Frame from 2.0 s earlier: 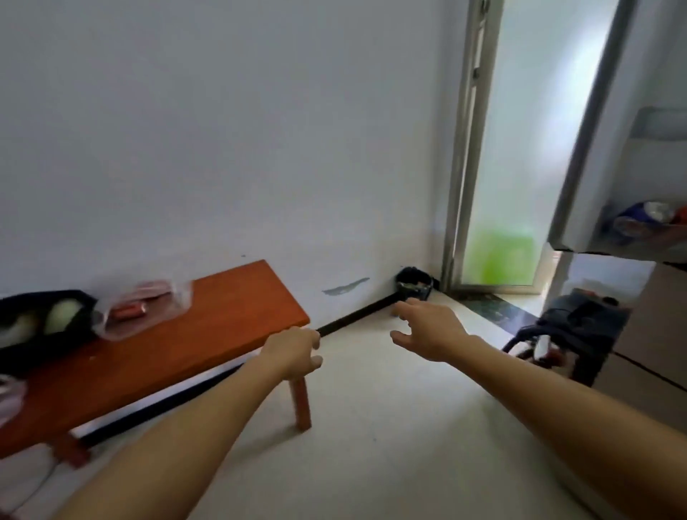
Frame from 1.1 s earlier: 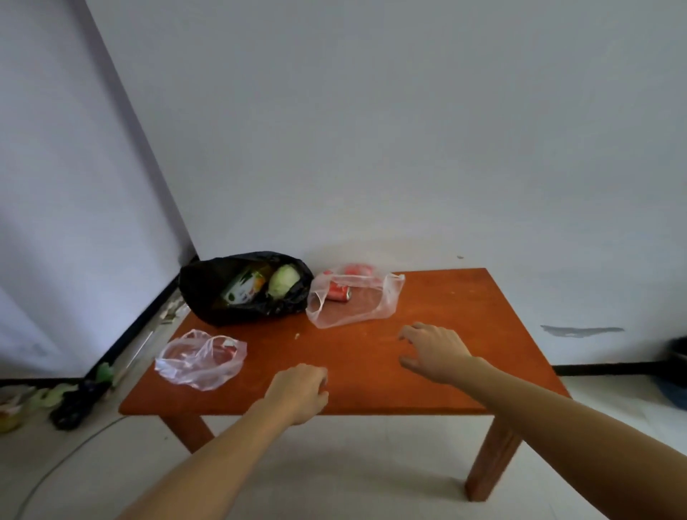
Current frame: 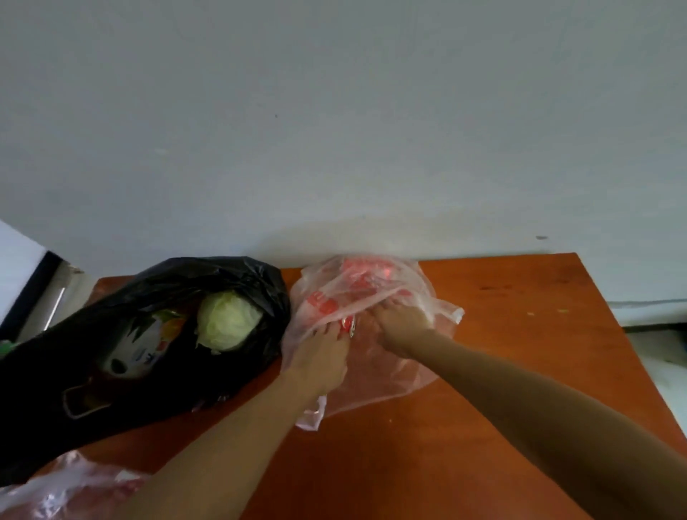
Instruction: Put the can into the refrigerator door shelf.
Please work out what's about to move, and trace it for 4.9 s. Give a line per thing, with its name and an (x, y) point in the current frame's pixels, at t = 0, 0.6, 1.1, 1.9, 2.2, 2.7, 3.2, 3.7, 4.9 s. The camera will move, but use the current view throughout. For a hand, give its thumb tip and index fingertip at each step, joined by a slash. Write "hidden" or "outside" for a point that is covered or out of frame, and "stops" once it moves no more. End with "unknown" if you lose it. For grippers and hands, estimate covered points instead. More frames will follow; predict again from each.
red cola can: (339, 326) (348, 316) (342, 332) (679, 489) hidden hidden hidden hidden hidden
red cola can: (368, 271) (371, 274) (387, 301) outside hidden hidden hidden hidden hidden
clear plastic bag with red print: (363, 335) (361, 303) (380, 345) stops
left hand: (345, 356)/(348, 328) (336, 333)/(350, 295) (349, 356)/(351, 316) outside unknown
right hand: (382, 330)/(373, 309) (376, 281)/(374, 265) (383, 312)/(387, 288) outside unknown

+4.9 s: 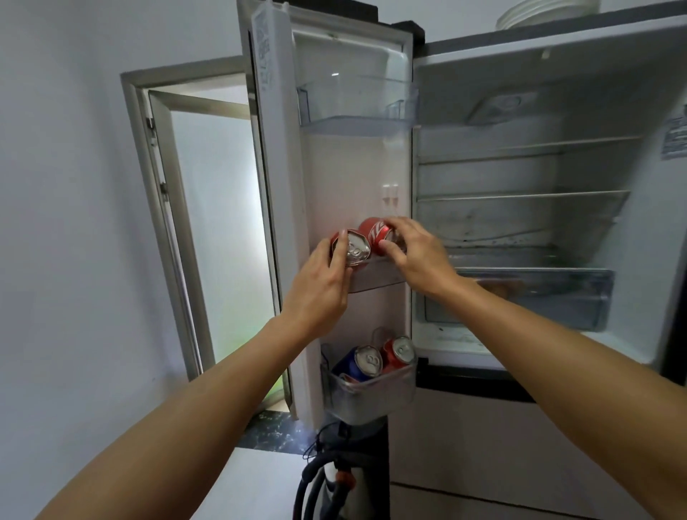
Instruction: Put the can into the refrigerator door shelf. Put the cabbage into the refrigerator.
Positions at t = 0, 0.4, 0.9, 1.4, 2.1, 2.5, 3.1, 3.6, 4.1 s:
left hand: (352, 265)/(342, 230) (319, 341)/(328, 307) outside unknown
right hand: (381, 239)/(386, 215) (387, 278)/(388, 258) outside/(225, 505) unknown

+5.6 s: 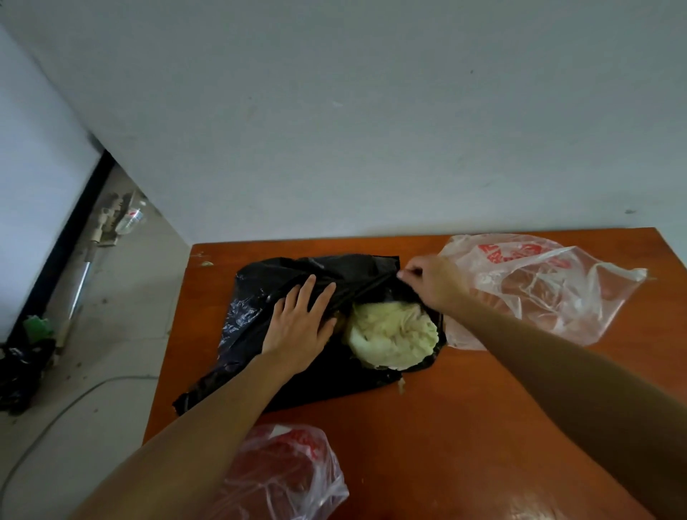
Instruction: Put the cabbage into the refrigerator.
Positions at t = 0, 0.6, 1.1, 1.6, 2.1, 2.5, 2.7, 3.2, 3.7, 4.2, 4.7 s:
pale green cabbage: (392, 335) (391, 333) (431, 370) (422, 368) (437, 415) (464, 462) (463, 463) (492, 478) outside hidden hidden
black plastic bag: (306, 327) (300, 326) (326, 347) (322, 333) (323, 351) (319, 352) (319, 352) (319, 352) (319, 352) hidden hidden
left hand: (335, 318)/(331, 283) (365, 350)/(363, 319) (411, 340)/(412, 319) (395, 307)/(384, 301) (409, 360)/(402, 336) (464, 455)/(426, 427) (430, 419)/(429, 421) (466, 423)/(458, 411) outside unknown
right hand: (398, 270)/(407, 280) (400, 307)/(393, 303) (457, 357)/(456, 347) (446, 359)/(436, 339) (486, 458)/(472, 448) (540, 495)/(527, 472) (506, 441)/(516, 408) (545, 474)/(553, 466) outside unknown

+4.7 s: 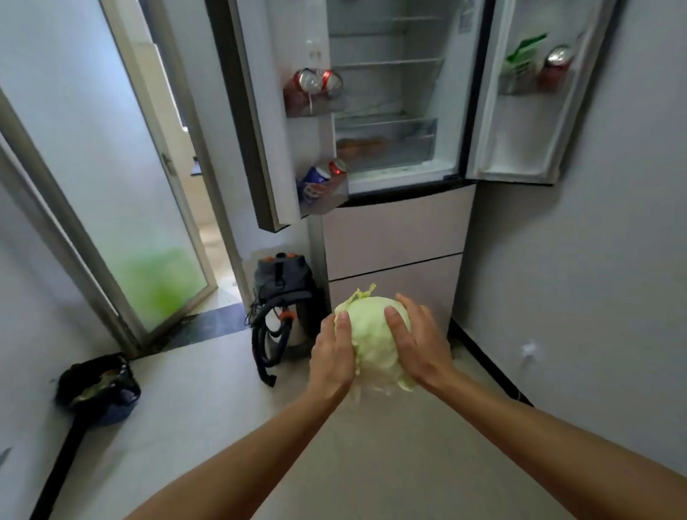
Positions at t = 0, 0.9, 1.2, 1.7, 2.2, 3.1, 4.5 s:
pale green cabbage: (375, 338) (432, 125) (412, 95) (395, 92) (389, 99) stops
small green and white carton: (521, 66) (521, 66) (521, 66) hidden hidden hidden (510, 53)
left hand: (341, 308)/(349, 307) (416, 102)/(415, 110) (398, 77)/(400, 82) (384, 75)/(387, 84) (382, 82)/(382, 83) (392, 98)/(389, 98) (432, 131)/(432, 133)
right hand: (391, 308)/(395, 291) (445, 102)/(442, 100) (426, 76)/(424, 73) (405, 72)/(402, 77) (396, 82)/(396, 86) (419, 100)/(420, 92) (515, 55)/(519, 43)

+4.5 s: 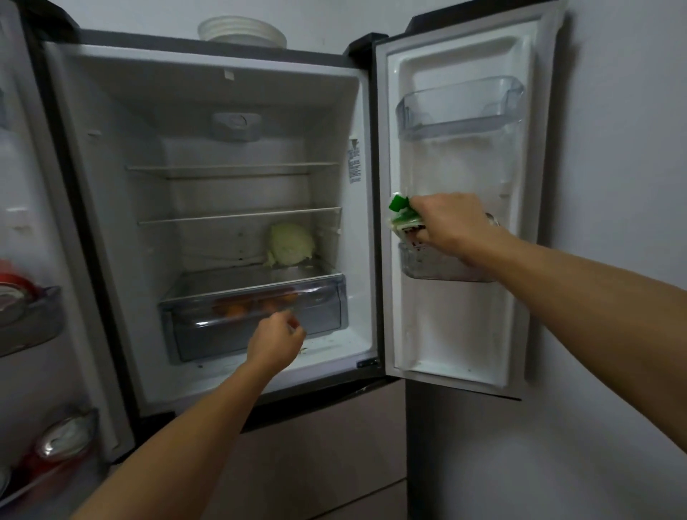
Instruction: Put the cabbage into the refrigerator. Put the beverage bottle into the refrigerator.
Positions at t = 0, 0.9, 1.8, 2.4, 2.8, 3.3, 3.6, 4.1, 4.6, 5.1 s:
small green and white carton: (407, 218) (236, 239) (185, 279) (189, 276) (189, 276) (189, 276) (189, 276) hidden hidden hidden
left hand: (298, 330)/(298, 333) (204, 311)/(194, 302) (193, 309)/(183, 298) (190, 326)/(184, 308) (193, 371)/(190, 376) outside unknown
right hand: (409, 225)/(413, 207) (237, 250)/(239, 235) (189, 282)/(188, 270) (214, 282)/(211, 273) (229, 319)/(226, 308) outside unknown

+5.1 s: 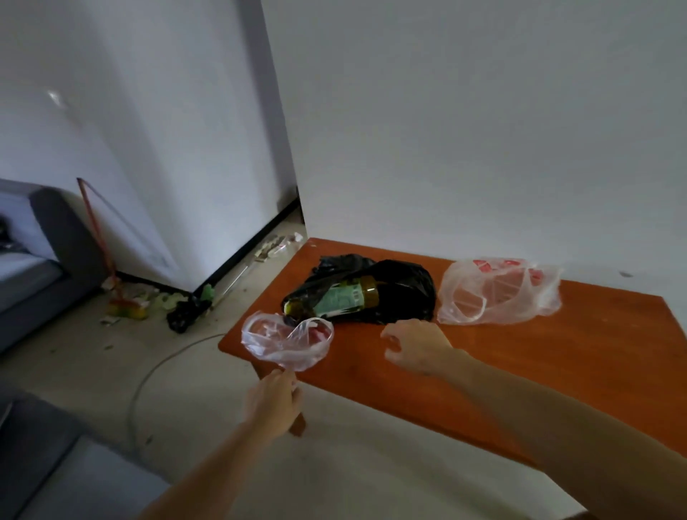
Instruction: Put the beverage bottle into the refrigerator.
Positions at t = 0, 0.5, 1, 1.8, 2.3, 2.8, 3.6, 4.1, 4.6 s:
orange juice bottle with yellow cap: (335, 299) (335, 299) (328, 302) (331, 304) (338, 278) (363, 268) (356, 292) (361, 290) (452, 402)
black plastic bag: (365, 291) (365, 291) (355, 287) (351, 283) (354, 284) (345, 282) stops
left hand: (299, 384)/(297, 391) (293, 315)/(294, 305) (268, 293)/(269, 293) (266, 294)/(271, 285) (287, 297)/(301, 297) (358, 228)/(355, 238) (333, 243)/(328, 255) (337, 235)/(332, 246) (421, 291)/(427, 307)
right hand: (383, 348)/(379, 331) (328, 297)/(324, 300) (295, 293)/(295, 284) (306, 305)/(308, 282) (313, 277)/(324, 243) (338, 261)/(372, 235) (389, 283)/(388, 302) (394, 282)/(392, 297) (504, 443)/(504, 460)

